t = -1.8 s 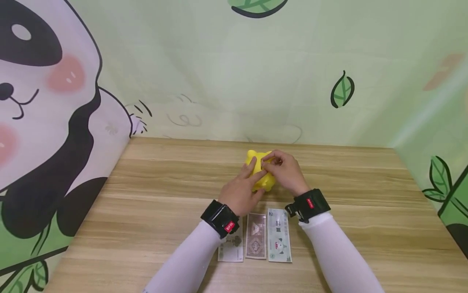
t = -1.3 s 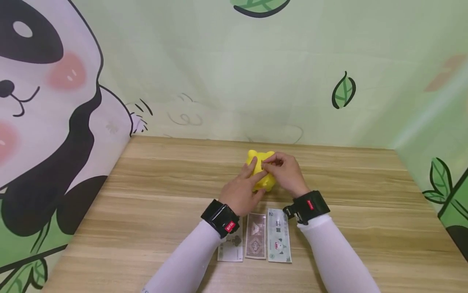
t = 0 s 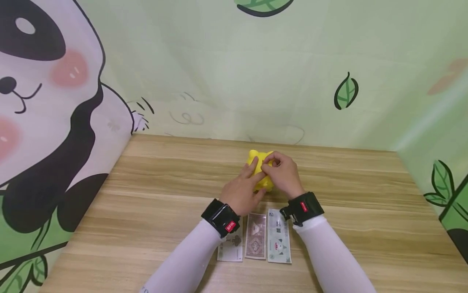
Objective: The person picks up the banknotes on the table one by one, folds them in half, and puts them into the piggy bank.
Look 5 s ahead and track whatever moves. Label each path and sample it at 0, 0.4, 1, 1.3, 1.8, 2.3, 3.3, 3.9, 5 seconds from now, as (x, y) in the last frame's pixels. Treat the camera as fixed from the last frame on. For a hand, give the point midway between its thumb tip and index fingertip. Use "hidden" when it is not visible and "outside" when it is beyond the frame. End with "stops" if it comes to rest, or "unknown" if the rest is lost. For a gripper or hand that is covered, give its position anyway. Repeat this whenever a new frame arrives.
white banknote: (230, 245) (230, 245) (230, 245) (230, 245) (230, 245) (230, 245) (230, 245) (238, 235) (248, 222)
left hand: (262, 176) (261, 176) (262, 177) (262, 177) (258, 177) (232, 194) (209, 215) (219, 216) (229, 206)
right hand: (258, 164) (259, 161) (259, 161) (259, 161) (260, 168) (251, 199) (241, 215) (240, 215) (246, 210)

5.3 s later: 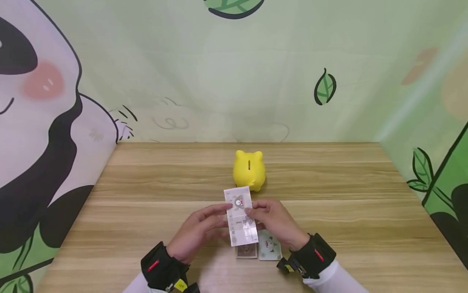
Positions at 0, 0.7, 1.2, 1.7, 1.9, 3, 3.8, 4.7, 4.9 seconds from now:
white banknote: (241, 216) (252, 206) (253, 206) (252, 204) (253, 200) (254, 204) (253, 202) (252, 199) (251, 199)
left hand: (226, 205) (241, 192) (243, 190) (241, 190) (240, 188) (241, 191) (241, 191) (238, 186) (238, 185)
right hand: (242, 206) (252, 194) (254, 194) (254, 195) (255, 193) stops

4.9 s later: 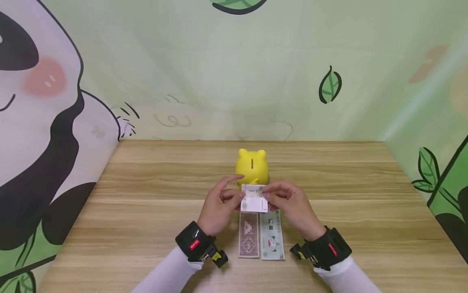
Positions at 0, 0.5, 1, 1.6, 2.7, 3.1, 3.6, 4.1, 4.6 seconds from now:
left hand: (241, 184) (245, 192) (245, 194) (245, 193) (247, 195) stops
right hand: (259, 189) (259, 189) (255, 193) (255, 194) (257, 192) (256, 191) (253, 195) stops

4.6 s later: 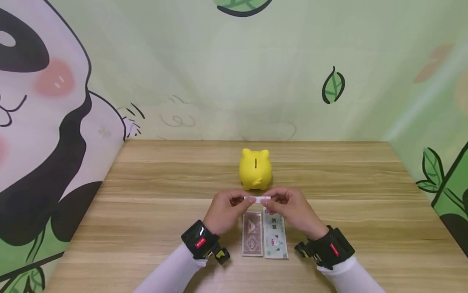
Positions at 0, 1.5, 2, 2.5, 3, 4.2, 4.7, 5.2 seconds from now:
left hand: (252, 196) (251, 208) (249, 208) (246, 203) (245, 203) (251, 208) (252, 208) (247, 201)

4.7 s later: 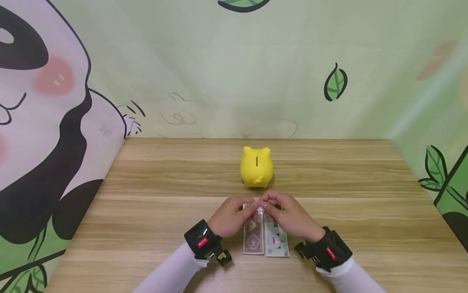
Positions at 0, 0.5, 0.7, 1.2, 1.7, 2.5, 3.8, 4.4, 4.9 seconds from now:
white banknote: (260, 204) (258, 199) (258, 199) (258, 200) (258, 206) (259, 202) (282, 169) (271, 159) (262, 155)
left hand: (253, 206) (248, 199) (247, 198) (247, 199) (252, 204) (251, 199) (257, 176) (256, 178) unknown
right hand: (256, 202) (259, 196) (260, 196) (261, 197) (257, 203) (259, 199) (278, 172) (264, 159) (257, 156)

